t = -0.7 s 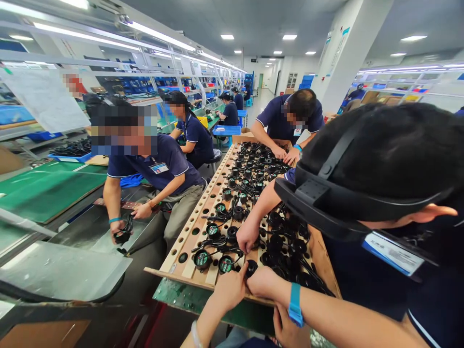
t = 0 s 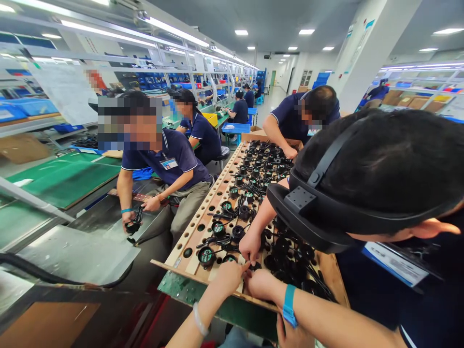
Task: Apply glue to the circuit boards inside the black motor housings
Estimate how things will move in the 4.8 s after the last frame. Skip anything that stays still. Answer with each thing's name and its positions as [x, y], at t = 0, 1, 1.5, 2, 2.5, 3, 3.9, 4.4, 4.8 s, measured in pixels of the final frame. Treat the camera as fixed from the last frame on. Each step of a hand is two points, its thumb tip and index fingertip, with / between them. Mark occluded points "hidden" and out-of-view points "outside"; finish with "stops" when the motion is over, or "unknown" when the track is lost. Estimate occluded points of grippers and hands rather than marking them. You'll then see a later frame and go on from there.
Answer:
left hand: [237, 272]/[247, 267] [198, 246]/[198, 240] [200, 247]/[202, 244] [200, 247]/[203, 244] [201, 247]/[204, 244] [201, 246]/[200, 242] [203, 246]/[203, 244] [217, 248]/[220, 245] [236, 248]/[243, 235]
right hand: [245, 291]/[244, 286] [250, 286]/[246, 280] [260, 280]/[248, 281] [250, 301]/[246, 293] [263, 278]/[244, 273] [267, 271]/[244, 272] [263, 276]/[249, 278] [270, 280]/[261, 279] [270, 298]/[262, 297]

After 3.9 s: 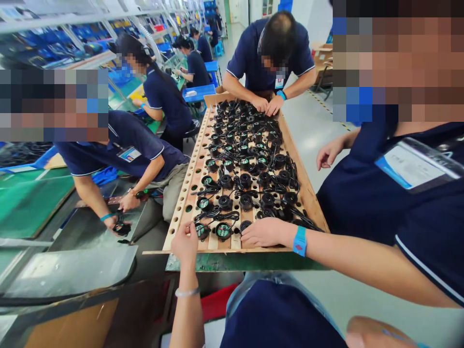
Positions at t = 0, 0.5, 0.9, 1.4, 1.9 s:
left hand: [191, 224]/[191, 222] [205, 221]/[208, 218] [224, 215]/[229, 202] [243, 212]/[246, 203] [248, 215]/[249, 207]
right hand: [253, 230]/[242, 235] [258, 231]/[251, 233] [261, 245]/[254, 246] [254, 210]/[246, 203] [250, 211]/[244, 205]

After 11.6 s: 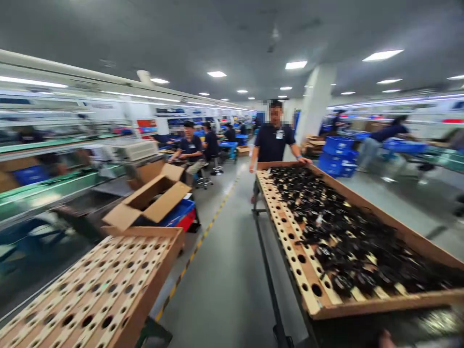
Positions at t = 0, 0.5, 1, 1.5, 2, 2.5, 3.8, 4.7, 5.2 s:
wooden tray cart of black motor housings: hidden [313, 210] [317, 212] [324, 213] [324, 213] [327, 207] [316, 204] [316, 204] [323, 203]
translucent plastic glue cup: hidden [283, 258] [371, 287] [405, 292] [435, 278] hidden [382, 255] [400, 254] [417, 259]

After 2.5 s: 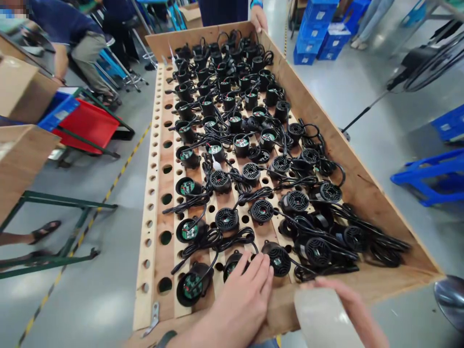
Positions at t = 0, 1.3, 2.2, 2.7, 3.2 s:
wooden tray cart of black motor housings: [236, 140] [218, 136] [219, 135] [226, 133] [248, 137]
translucent plastic glue cup: hidden [270, 258] [298, 274] [326, 288] [358, 303]
left hand: [265, 296]/[281, 273] [230, 279]/[240, 249] [231, 275]/[238, 253] [245, 283]/[253, 263] [268, 275]/[276, 252]

